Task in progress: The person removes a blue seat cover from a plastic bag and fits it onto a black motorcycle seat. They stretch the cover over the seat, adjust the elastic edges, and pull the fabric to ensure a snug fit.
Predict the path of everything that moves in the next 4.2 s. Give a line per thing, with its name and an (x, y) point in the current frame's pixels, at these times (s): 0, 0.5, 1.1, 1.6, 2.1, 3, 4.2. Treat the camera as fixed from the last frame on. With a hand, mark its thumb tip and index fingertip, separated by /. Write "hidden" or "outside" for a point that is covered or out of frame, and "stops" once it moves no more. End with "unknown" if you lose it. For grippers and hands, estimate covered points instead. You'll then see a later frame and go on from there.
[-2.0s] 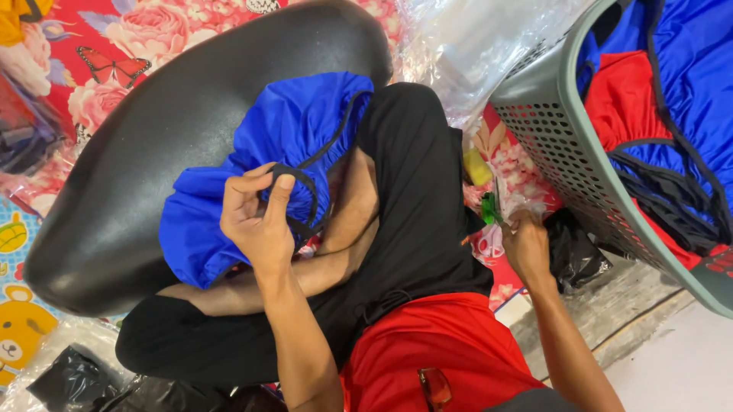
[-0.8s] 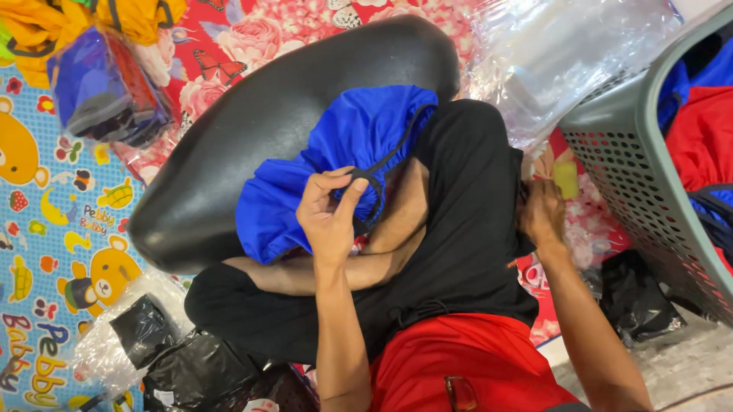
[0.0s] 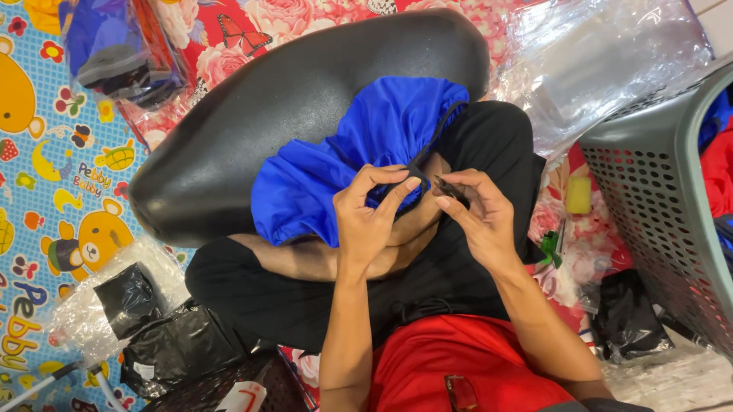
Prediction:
left hand: (416, 179)/(405, 175) (416, 180)/(407, 175) (416, 179)/(408, 174) (415, 176)/(407, 171) (415, 177)/(407, 172) (427, 187)/(417, 185) (424, 184)/(415, 185)

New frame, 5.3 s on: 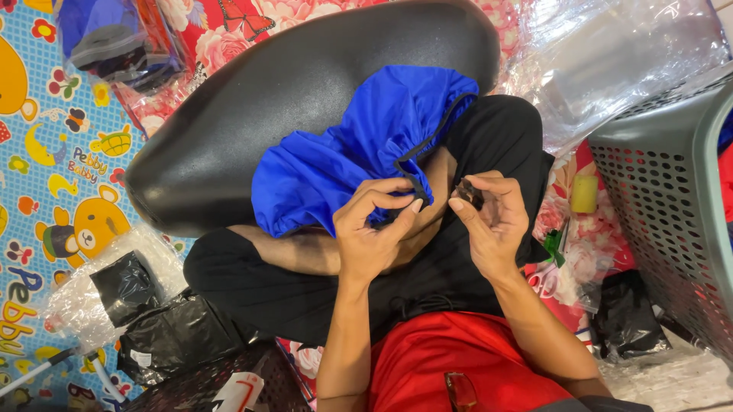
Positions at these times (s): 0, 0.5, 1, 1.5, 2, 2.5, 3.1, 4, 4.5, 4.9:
blue seat cover with black elastic trim: (357, 147) (356, 148) (354, 154) (358, 155) (358, 156) (355, 156) (349, 155) (332, 161) (319, 163) (314, 156)
small black thread snips: (468, 193) (476, 211) (460, 190) (470, 193) (475, 199) (468, 203) (446, 197) (488, 117) (405, 222) (401, 191)
left hand: (421, 200)/(412, 200) (417, 201)/(409, 204) (422, 204)/(422, 211) (415, 213)/(406, 224) (368, 211)/(377, 200) (359, 212)/(366, 206) (384, 226)/(382, 229) (333, 225)/(323, 222) (328, 203)/(320, 208) (315, 236)/(333, 244)
right hand: (455, 197)/(473, 178) (441, 195)/(445, 184) (418, 183)/(427, 200) (436, 180)/(443, 211) (441, 189)/(443, 213) (435, 191)/(440, 217) (419, 183)/(426, 165) (463, 86)/(460, 77) (364, 202)/(370, 220) (367, 183)/(381, 198)

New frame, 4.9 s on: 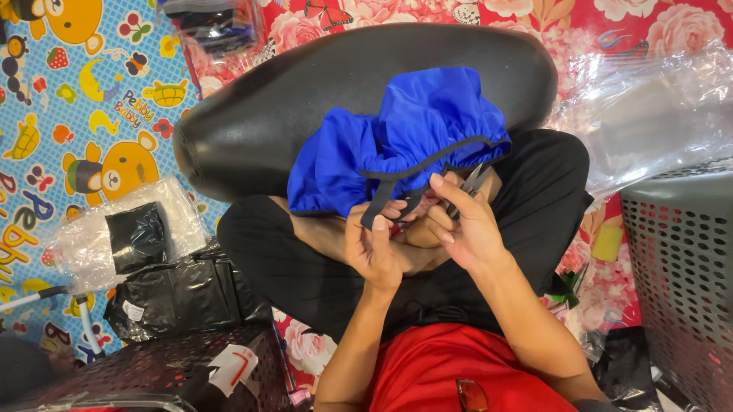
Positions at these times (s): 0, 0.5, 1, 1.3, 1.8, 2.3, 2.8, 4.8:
blue seat cover with black elastic trim: (395, 140) (394, 147) (394, 147) (396, 148) (395, 144) (402, 142) (401, 159) (390, 113)
small black thread snips: (465, 191) (473, 202) (469, 205) (472, 205) (491, 227) (462, 222) (469, 206) hidden
left hand: (382, 213)/(394, 226) (406, 211)/(402, 220) (419, 206)/(393, 236) (421, 204)/(397, 228) (416, 200)/(394, 212) (423, 224)/(408, 220) (420, 211)/(409, 200) (188, 168)/(168, 157)
right hand: (433, 178)/(444, 194) (446, 191)/(444, 196) (446, 191)/(449, 197) (447, 191)/(451, 197) (449, 209)/(460, 203) (443, 188)/(431, 181) (431, 198)/(432, 211) (567, 54)/(547, 22)

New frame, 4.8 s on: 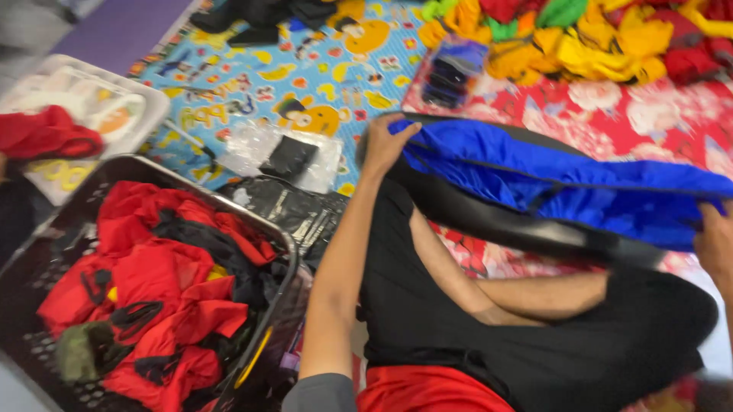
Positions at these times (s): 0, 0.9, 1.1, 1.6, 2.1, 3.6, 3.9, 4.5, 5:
blue seat cover with black elastic trim: (555, 183) (572, 177) (536, 170) (529, 175) (532, 168) (572, 114) (558, 126) (558, 127) (516, 178)
small black thread snips: hidden (719, 298) (719, 382) hidden hidden hidden hidden hidden hidden
left hand: (420, 125)/(406, 115) (445, 161)/(458, 147) (411, 130)/(420, 119) (405, 150)/(405, 137) (392, 128)/(392, 129) (390, 80)/(397, 11) (393, 87)/(398, 26) (367, 76)/(386, 50) (367, 152)/(385, 134)
right hand: (704, 233)/(697, 201) (694, 273)/(698, 286) (711, 371)/(717, 372) (679, 408)/(672, 405) (612, 254)/(613, 251) outside outside outside (686, 236)/(678, 220)

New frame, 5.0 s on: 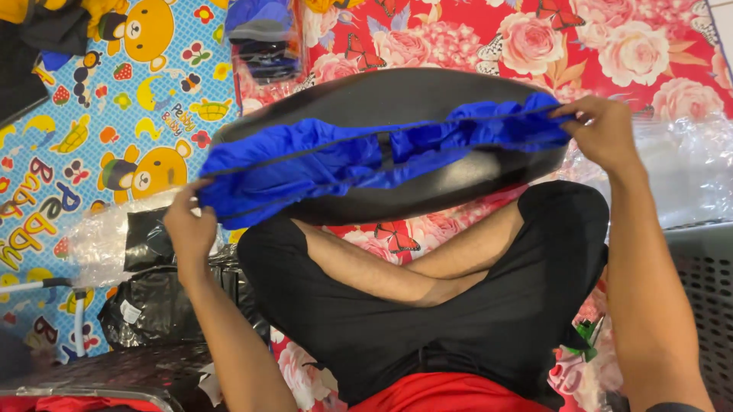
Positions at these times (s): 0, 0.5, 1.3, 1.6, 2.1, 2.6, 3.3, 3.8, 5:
blue seat cover with black elastic trim: (378, 154) (386, 166) (392, 166) (396, 161) stops
left hand: (203, 214)/(210, 181) (375, 225)/(385, 190) (388, 179)/(393, 166) (393, 165)/(390, 161) (384, 160)/(384, 181) (382, 162)/(383, 182) (382, 160)/(384, 171) (362, 170)/(367, 180) (385, 168)/(382, 164)
right hand: (565, 124)/(552, 111) (461, 178)/(462, 151) (416, 175)/(404, 166) (412, 160)/(402, 160) (421, 167)/(422, 180) (416, 171)/(417, 177) (425, 154)/(426, 162) (447, 145)/(452, 150) (456, 150)/(451, 151)

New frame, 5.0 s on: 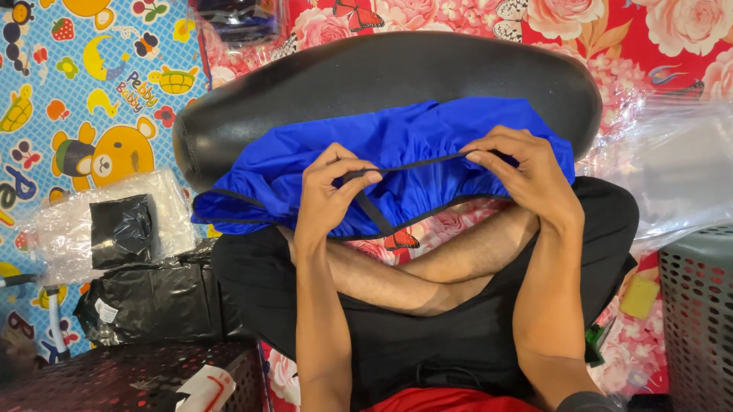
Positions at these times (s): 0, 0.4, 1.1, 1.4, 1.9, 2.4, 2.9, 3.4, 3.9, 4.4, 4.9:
blue seat cover with black elastic trim: (392, 160) (388, 165) (383, 152) (383, 147) (379, 149) (368, 171) (367, 173) (371, 169) (370, 166) (365, 166) (363, 166)
left hand: (380, 171)/(377, 166) (354, 152)/(349, 173) (308, 156)/(316, 151) (359, 190)/(313, 131) (399, 157)/(397, 157) (354, 148)/(357, 167) (321, 150)/(317, 163) (387, 182)/(390, 176) (300, 164)/(309, 192) (285, 170)/(294, 183) (321, 155)/(326, 167)
right hand: (470, 151)/(464, 151) (478, 144)/(482, 166) (517, 123)/(518, 116) (496, 127)/(504, 128) (513, 118)/(525, 109) (492, 128)/(495, 124) (518, 113)/(506, 121) (500, 138)/(510, 128) (546, 121)/(534, 144) (550, 129)/(542, 149) (488, 121)/(495, 124)

